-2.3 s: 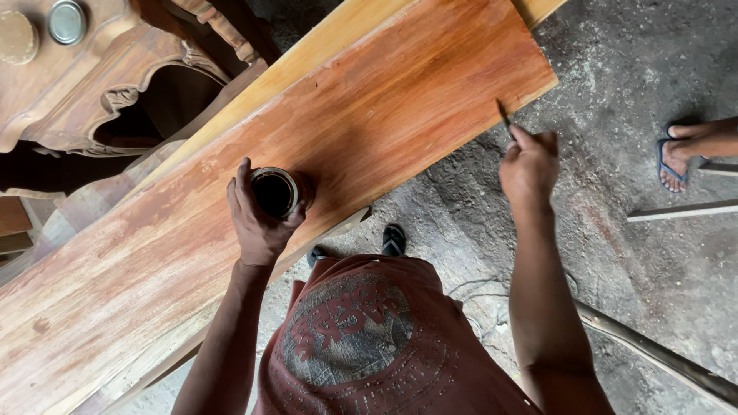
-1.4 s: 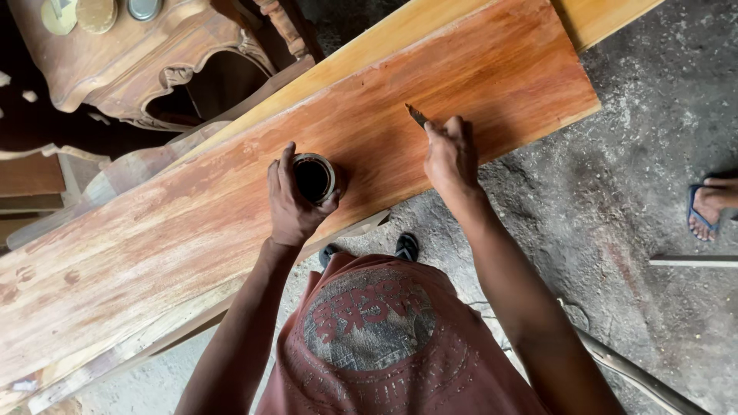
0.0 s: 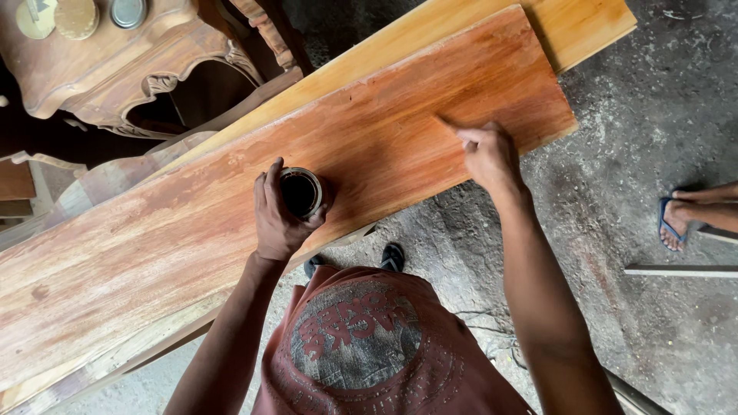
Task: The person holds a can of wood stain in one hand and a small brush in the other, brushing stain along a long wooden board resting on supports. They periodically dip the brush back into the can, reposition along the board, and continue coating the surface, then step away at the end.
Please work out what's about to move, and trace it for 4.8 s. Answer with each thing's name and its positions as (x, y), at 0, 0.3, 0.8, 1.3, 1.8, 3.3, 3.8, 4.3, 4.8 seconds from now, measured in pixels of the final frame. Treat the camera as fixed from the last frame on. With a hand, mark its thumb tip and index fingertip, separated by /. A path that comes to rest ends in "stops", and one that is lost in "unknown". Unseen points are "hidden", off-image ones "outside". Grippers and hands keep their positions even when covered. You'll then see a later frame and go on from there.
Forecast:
small open tin can: (299, 193) (301, 192) (301, 193) (301, 193) (300, 192) (302, 191) (302, 190) (283, 199) (255, 226)
thin pointed metal blade: (450, 127) (429, 91) (424, 95) (417, 104) (457, 72) (390, 118) (341, 186) (276, 171) (264, 229)
left hand: (326, 205)/(276, 160) (326, 206)/(276, 161) (325, 205)/(278, 162) (325, 204)/(279, 161) (325, 204)/(277, 161) (328, 204)/(269, 162) (327, 210)/(277, 181) (304, 221)/(259, 180) (263, 246)/(223, 205)
right hand: (471, 137)/(465, 136) (446, 102)/(446, 100) (437, 98)/(440, 103) (437, 102)/(431, 89) (463, 88)/(459, 82) (411, 125)/(402, 119) (356, 188)/(355, 177) (313, 192)/(289, 173) (289, 246)/(276, 230)

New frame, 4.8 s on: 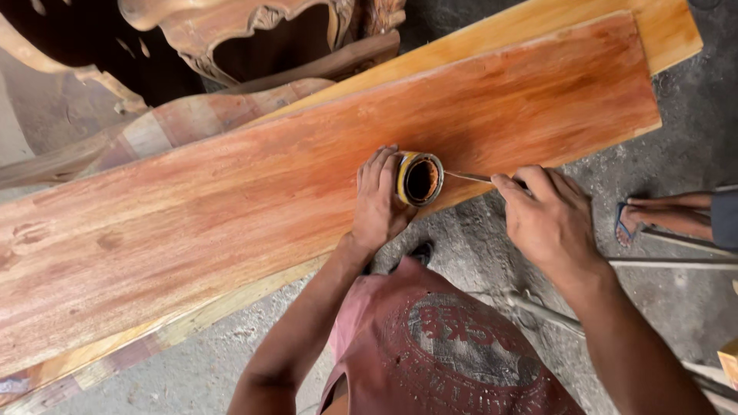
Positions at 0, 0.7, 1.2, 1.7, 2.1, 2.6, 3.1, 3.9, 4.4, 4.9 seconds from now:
small open tin can: (419, 179) (423, 186) (391, 186) (393, 184) (393, 185) (391, 184) (393, 185) (424, 160) (480, 130) hidden
thin pointed metal blade: (473, 178) (452, 204) (511, 209) (486, 170) (480, 167) (466, 173) (446, 176) (489, 146) (495, 129) (495, 129)
left hand: (412, 201)/(397, 153) (422, 211)/(403, 162) (413, 210)/(368, 160) (410, 207)/(375, 157) (410, 207)/(376, 156) (409, 206)/(374, 155) (410, 209)/(375, 159) (434, 188)/(411, 141) (461, 199)/(451, 169) (594, 169)/(587, 178)
right hand: (506, 195)/(495, 177) (474, 212)/(469, 194) (522, 225)/(524, 218) (498, 188)/(497, 173) (495, 191)/(493, 174) (484, 192)/(474, 176) (476, 204)/(467, 185) (510, 159)/(504, 144) (545, 218)/(557, 199) (632, 193)/(637, 178)

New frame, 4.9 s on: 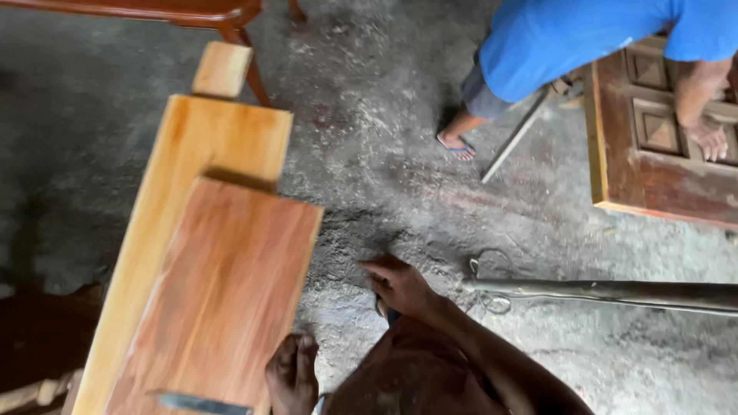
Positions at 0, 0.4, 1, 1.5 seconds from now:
left hand: (305, 338)/(312, 344) (423, 161)/(408, 111) outside outside
right hand: (367, 281)/(359, 263) (448, 164)/(445, 151) (453, 20)/(456, 20) outside

